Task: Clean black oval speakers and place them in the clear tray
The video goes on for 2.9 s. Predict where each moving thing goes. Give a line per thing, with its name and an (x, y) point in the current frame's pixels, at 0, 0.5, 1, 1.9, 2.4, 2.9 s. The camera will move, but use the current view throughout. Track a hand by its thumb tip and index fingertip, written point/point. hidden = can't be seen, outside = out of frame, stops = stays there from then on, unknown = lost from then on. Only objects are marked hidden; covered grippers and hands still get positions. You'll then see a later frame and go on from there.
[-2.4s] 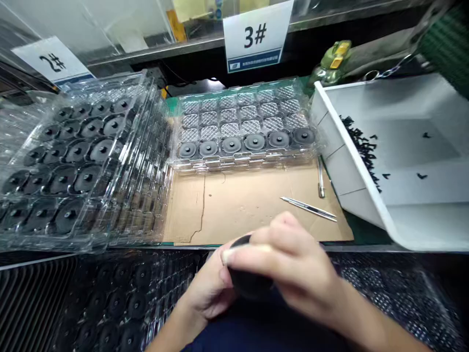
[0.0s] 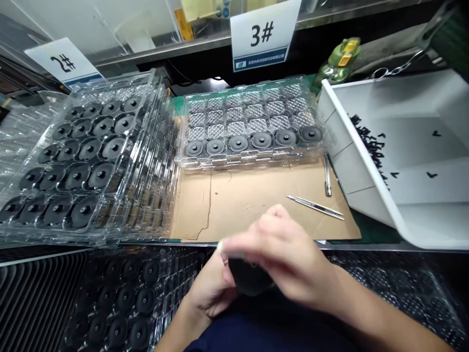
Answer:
black oval speaker: (251, 268) (243, 256) (238, 238) (208, 264) outside outside
cream wedge-shaped sponge: (221, 246) (255, 197) (261, 211) stops
left hand: (253, 265)/(264, 238) (218, 255)/(249, 230) (248, 259)/(205, 202) (192, 261)/(201, 269) outside outside
right hand: (247, 251)/(223, 251) (257, 194)/(252, 189) (273, 236)/(266, 219) unknown

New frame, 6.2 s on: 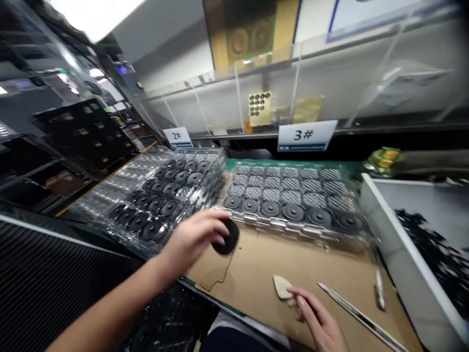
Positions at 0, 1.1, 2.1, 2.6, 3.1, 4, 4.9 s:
black oval speaker: (225, 236) (249, 290) (259, 315) (260, 310) (265, 340) (270, 330) (261, 297)
left hand: (217, 227)/(224, 232) (248, 304)/(240, 268) (243, 299)/(264, 292) (247, 296)/(266, 289) (249, 313)/(278, 321) (258, 315)/(278, 307) (257, 303)/(257, 275)
right hand: (297, 301)/(286, 294) (275, 300)/(253, 301) outside/(271, 295) (313, 345)/(299, 319) outside/(273, 308) (300, 312)/(287, 294) outside/(256, 306)

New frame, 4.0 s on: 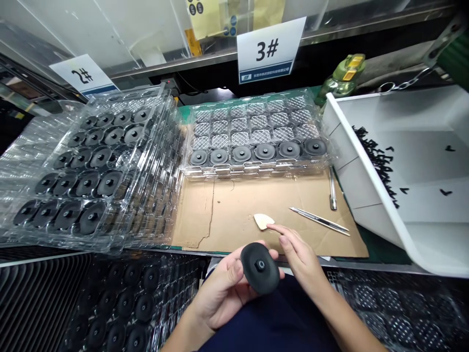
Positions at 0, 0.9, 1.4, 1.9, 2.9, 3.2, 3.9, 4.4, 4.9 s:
black oval speaker: (259, 267) (246, 243) (258, 258) (259, 266) (244, 257) (257, 277) (254, 277) (252, 265) (257, 292)
left hand: (246, 264)/(264, 245) (244, 253)/(239, 225) (249, 264)/(257, 236) (248, 265)/(261, 238) (244, 272)/(239, 228) (247, 283)/(260, 242) (238, 277)/(259, 245) (240, 269)/(255, 236) (249, 320)/(255, 241)
right hand: (282, 240)/(268, 228) (254, 312)/(244, 258) (275, 302)/(263, 251) (287, 282)/(279, 223) (260, 318)/(249, 270) (263, 327)/(253, 260) (286, 303)/(271, 236) (291, 240)/(273, 215) (298, 266)/(293, 228)

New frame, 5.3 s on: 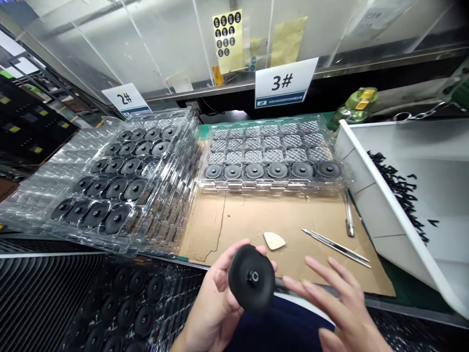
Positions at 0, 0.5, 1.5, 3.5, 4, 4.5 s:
black oval speaker: (251, 279) (253, 283) (280, 280) (148, 168) stops
left hand: (248, 296)/(247, 243) (238, 291)/(251, 252) (297, 305)/(265, 230) (133, 260)/(143, 241) (260, 284)/(277, 281) unknown
right hand: (310, 348)/(292, 293) (305, 346)/(289, 297) (304, 296)/(294, 273) (285, 240)/(276, 239) outside (348, 184)/(356, 130)

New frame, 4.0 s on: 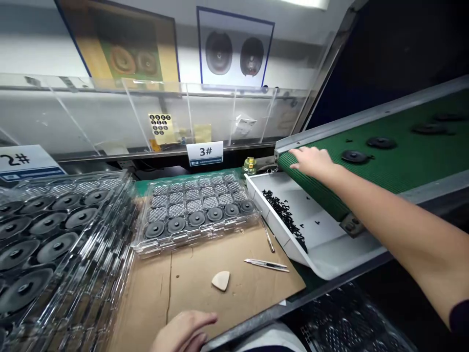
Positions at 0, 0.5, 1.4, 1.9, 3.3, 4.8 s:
black oval speaker: hidden (248, 204) (165, 350) (177, 337) (219, 314) (193, 320)
cream wedge-shaped sponge: (221, 281) (221, 281) (211, 313) outside (246, 290) (240, 311)
right hand: (283, 157)/(288, 157) (251, 217)/(244, 187) (214, 311)/(209, 306) (184, 344)/(168, 339) (244, 285)/(238, 286) (243, 301)/(238, 299)

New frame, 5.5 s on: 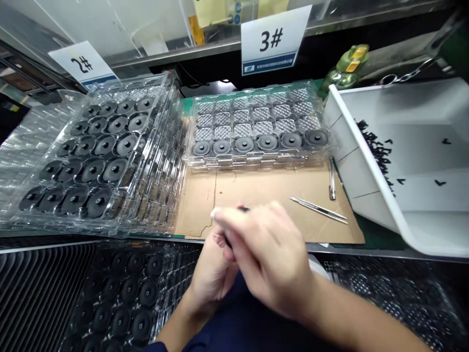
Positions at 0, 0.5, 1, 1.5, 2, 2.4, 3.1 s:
black oval speaker: (234, 231) (257, 258) (248, 251) (254, 248) (246, 246) (259, 269) (268, 275)
cream wedge-shaped sponge: (216, 213) (251, 232) (255, 211) (259, 211) stops
left hand: (237, 244)/(241, 212) (251, 257)/(271, 239) (222, 248)/(250, 230) (253, 274)/(225, 215) (259, 269)/(219, 215) (271, 296)/(247, 214) (278, 307)/(258, 217)
right hand: (246, 248)/(227, 230) (261, 244)/(237, 241) (258, 206)/(253, 202) (274, 240)/(264, 238) (271, 253)/(261, 243) (269, 272)/(255, 253) (278, 281)/(274, 273)

